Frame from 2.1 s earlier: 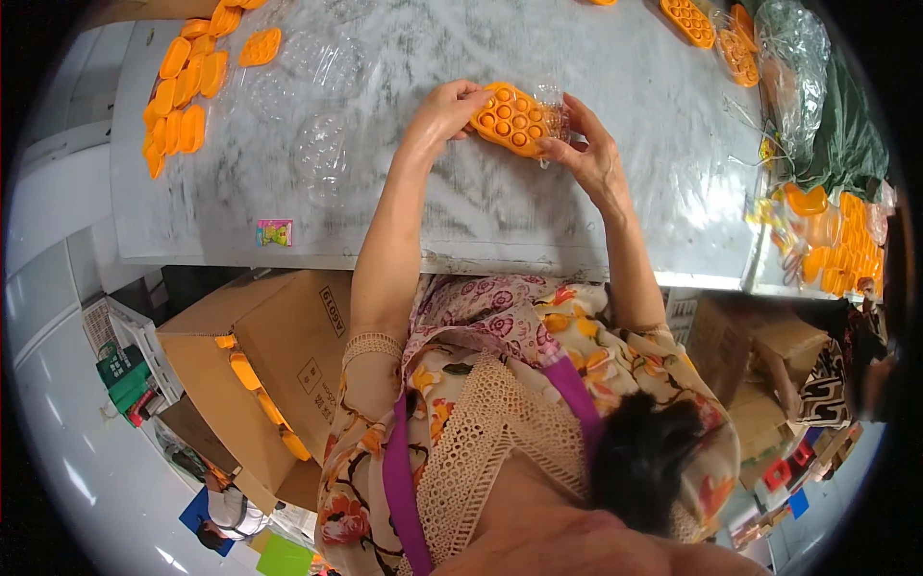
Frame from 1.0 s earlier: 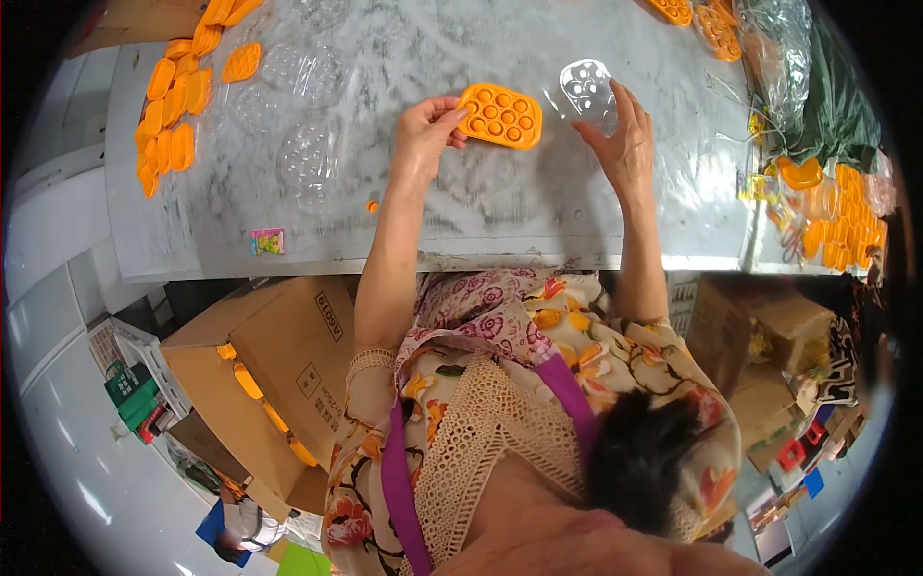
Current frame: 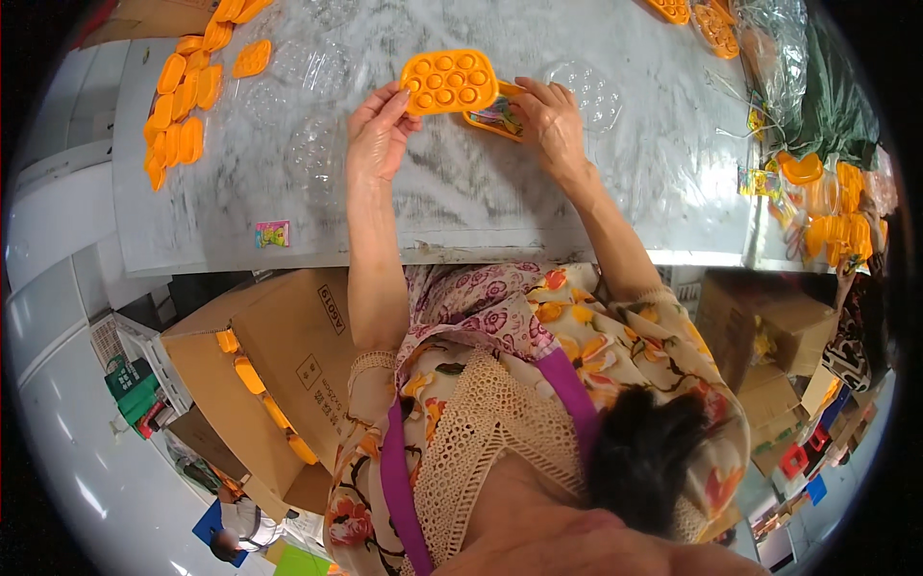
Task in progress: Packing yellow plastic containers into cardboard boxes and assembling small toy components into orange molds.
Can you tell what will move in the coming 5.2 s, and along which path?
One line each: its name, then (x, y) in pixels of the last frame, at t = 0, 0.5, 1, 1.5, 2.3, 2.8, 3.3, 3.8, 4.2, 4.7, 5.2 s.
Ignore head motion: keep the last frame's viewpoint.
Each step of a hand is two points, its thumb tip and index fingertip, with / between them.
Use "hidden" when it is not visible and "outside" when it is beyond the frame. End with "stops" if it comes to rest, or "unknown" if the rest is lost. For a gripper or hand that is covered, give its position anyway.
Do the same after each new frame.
orange bubble-pattern lid: (448, 82) (500, 109) (499, 105) hidden hidden hidden hidden hidden hidden hidden hidden
orange plastic container base: (498, 114) (500, 118) (499, 114) (513, 101) (226, 409) (245, 433) (277, 486) (340, 456) (321, 465) stops
clear plastic cover: (586, 95) (573, 89) (503, 104) (511, 102) (231, 403) (251, 421) (302, 457) (364, 438) (360, 450) hidden hidden
orange container with bubble lid: (668, 9) (668, 9) (668, 9) (668, 9) (668, 9) (668, 9) (668, 9) (668, 9) (668, 9) (668, 9) outside
left hand: (402, 92)/(402, 85) (465, 103)/(462, 99) (454, 95)/(460, 94) (490, 112)/(488, 102) (291, 457)/(285, 449) (360, 442)/(358, 441) (306, 468)/(287, 452) (362, 449)/(354, 450) (353, 455)/(348, 462) (319, 460)/(316, 453) (351, 305)/(343, 294)
right hand: (518, 106)/(519, 95) (579, 110)/(595, 71) (505, 137)/(503, 92) (517, 120)/(515, 88) (227, 414)/(219, 386) (240, 429)/(235, 408) (295, 460)/(294, 445) (217, 430)/(219, 416) (230, 335)/(230, 322) (535, 44)/(537, 35) (619, 1)/outside

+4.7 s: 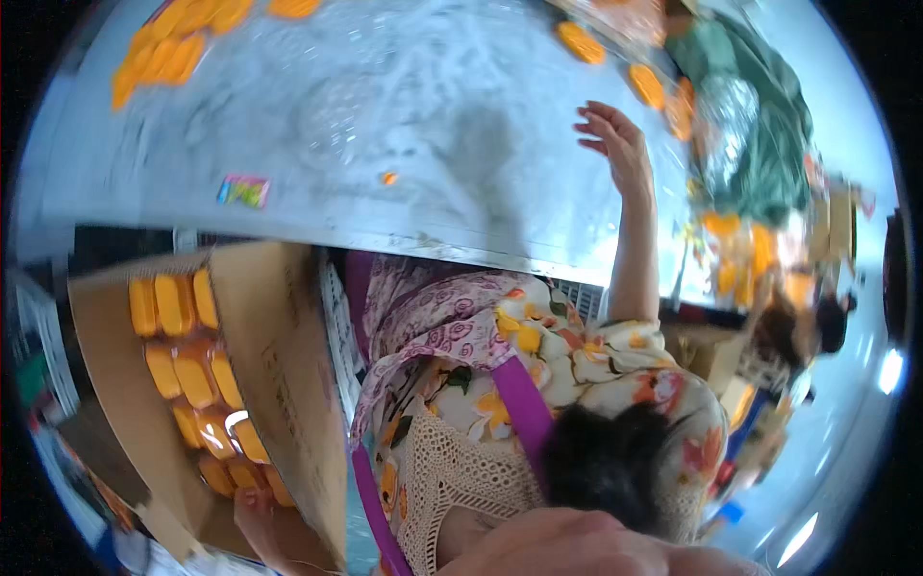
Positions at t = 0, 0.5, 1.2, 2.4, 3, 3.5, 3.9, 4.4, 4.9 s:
orange container with bubble lid: (646, 85) (646, 91) (557, 130) (557, 130) (551, 138) (276, 281) (180, 501) (213, 490) (147, 470)
clear plastic cover: hidden hidden hidden (596, 120) (550, 137) (316, 233) (173, 513) (203, 499) (152, 461)
left hand: (250, 492)/(245, 484) (363, 302)/(361, 287) (473, 183)/(476, 173) (585, 89)/(576, 88) (527, 99)/(536, 112) (320, 300)/(236, 263) (175, 522)/(166, 496) (212, 506)/(214, 481) (149, 476)/(157, 424)
right hand: (587, 120)/(583, 112) (621, 100)/(643, 86) (599, 117)/(623, 106) (585, 147)/(615, 101) (545, 152)/(564, 124) (340, 266)/(303, 206) (183, 343)/(144, 323) (182, 345)/(145, 344) (171, 463)/(167, 439)

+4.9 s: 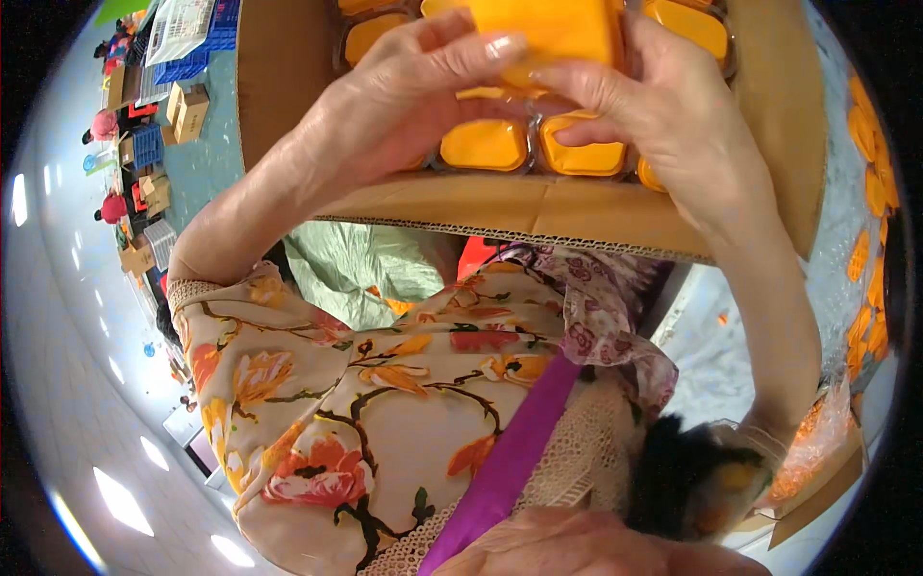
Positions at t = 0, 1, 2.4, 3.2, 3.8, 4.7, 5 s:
orange container with bubble lid: (548, 32) (377, 152) (401, 150) stops
clear plastic cover: (548, 36) (379, 152) (398, 152) (398, 152) (398, 152) hidden hidden
left hand: (518, 16)/(550, 17) (369, 157)/(361, 141) (414, 3)/outside (517, 8)/outside (620, 24)/outside (697, 49)/(716, 16) (701, 51)/(727, 10)
right hand: (543, 82)/(543, 46) (610, 142)/(603, 79) (638, 249)/(653, 187) (641, 251)/(663, 189) (631, 248)/(660, 185) (684, 337)/(733, 325) (701, 346)/(731, 339)

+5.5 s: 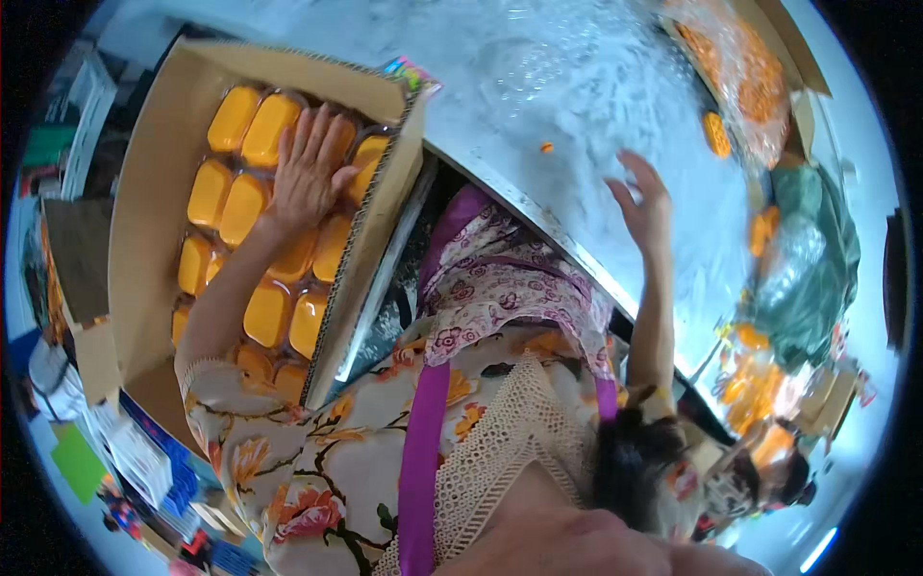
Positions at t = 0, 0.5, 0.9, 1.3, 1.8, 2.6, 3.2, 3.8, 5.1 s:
orange container with bubble lid: (717, 134) (717, 134) (717, 134) (717, 134) (717, 134) (675, 103) (623, 95) (672, 21) (339, 59)
clear plastic cover: hidden (511, 73) (694, 134) (716, 168) (720, 183) (742, 194) (643, 96) (682, 10) (341, 58)
clear plastic cover: hidden (521, 79) (711, 139) (729, 171) (740, 157) (684, 206) stops
left hand: (353, 166)/(338, 118) (348, 30)/outside (688, 149)/(681, 142) (721, 168)/(714, 171) (721, 144)/(717, 152) (675, 88)/(668, 89) (612, 71)/(619, 87) (693, 4)/outside (311, 66)/(323, 72)
right hand: (614, 182)/(621, 156) (541, 95)/(527, 51) (682, 151)/(686, 139) (718, 174)/(695, 159) (720, 184)/(720, 184) (735, 194)/(749, 201) (632, 126)/(659, 97) (697, 26)/(683, 3) outside

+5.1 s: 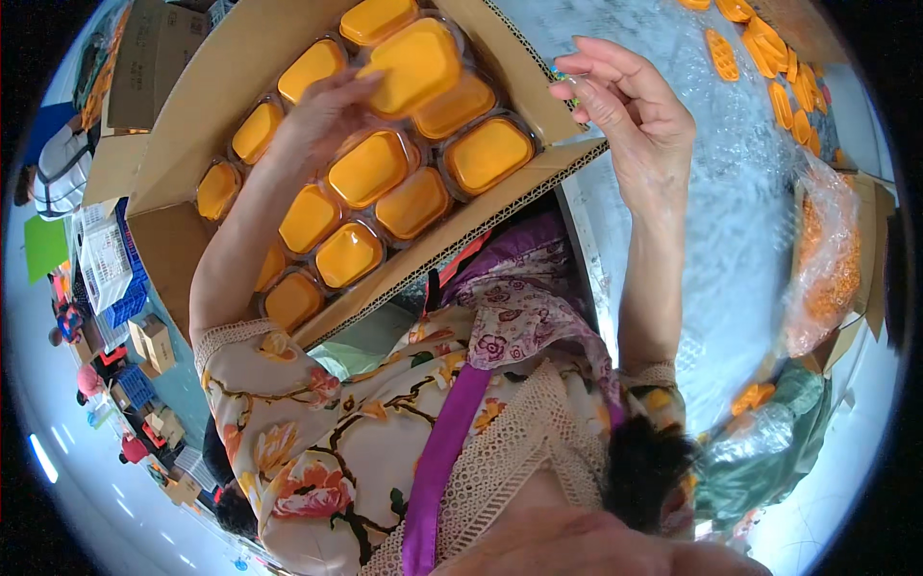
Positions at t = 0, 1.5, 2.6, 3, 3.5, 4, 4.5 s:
orange container with bubble lid: (411, 66) (443, 89) hidden hidden hidden hidden (408, 50)
clear plastic cover: (411, 69) (441, 90) hidden hidden hidden hidden (390, 52)
orange container with bubble lid: (746, 399) (746, 399) (745, 361) (735, 297) (750, 313) (724, 270) (731, 292)
clear plastic cover: (644, 327) (644, 327) (644, 327) (680, 318) (720, 318) (722, 270) (731, 292)
left hand: (379, 70)/(393, 71) (416, 115)/(438, 79) (622, 290)/(645, 279) (663, 330)/(703, 303) (704, 338)/(730, 325) (716, 239)/(713, 245) (743, 223)/(740, 225)
right hand: (583, 82)/(580, 44) (651, 354)/(686, 344) (733, 357)/(742, 371) (723, 303)/(748, 308) (699, 334)/(733, 322) (713, 278)/(744, 267) (723, 278)/(740, 278)

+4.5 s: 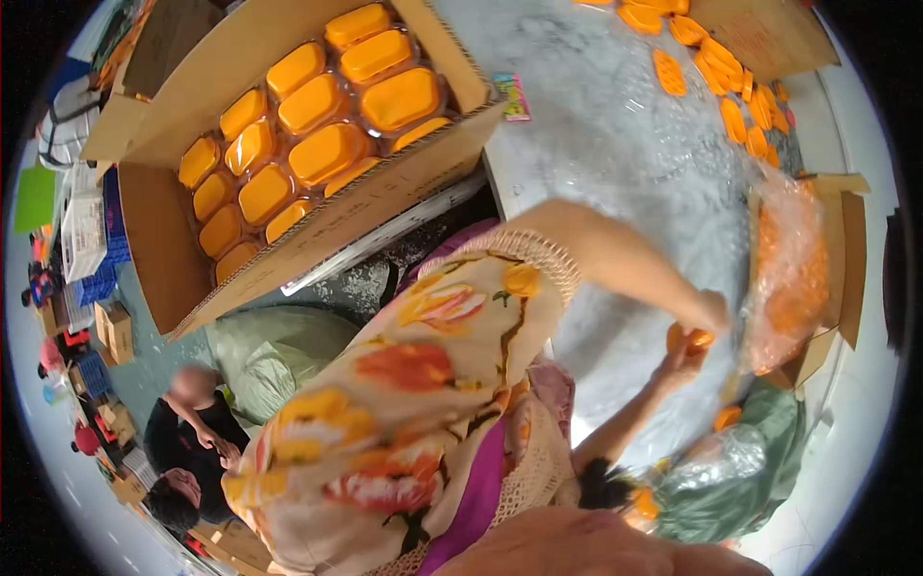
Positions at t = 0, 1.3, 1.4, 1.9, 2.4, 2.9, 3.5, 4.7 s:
orange container with bubble lid: (691, 340) (480, 161) (482, 160) (462, 149) (461, 172) stops
clear plastic cover: (691, 340) (483, 161) (485, 160) (464, 149) (455, 156) stops
large open cardboard box: (296, 151) (296, 151) (296, 151) (296, 151) (296, 151) (336, 157) (340, 152) (354, 158)
left hand: (707, 278)/(703, 280) (478, 164)/(476, 181) (483, 166)/(475, 180) (466, 162)/(439, 192) (441, 125)/(434, 73) (440, 150)/(450, 97) (447, 145)/(452, 94) (443, 68)/(440, 28)
right hand: (684, 328)/(700, 328) (541, 90)/(532, 46) (548, 87)/(539, 46) (545, 50)/(551, 11) (492, 103)/(469, 59) (444, 169)/(410, 144) (479, 145)/(436, 134) (557, 31)/(530, 4)

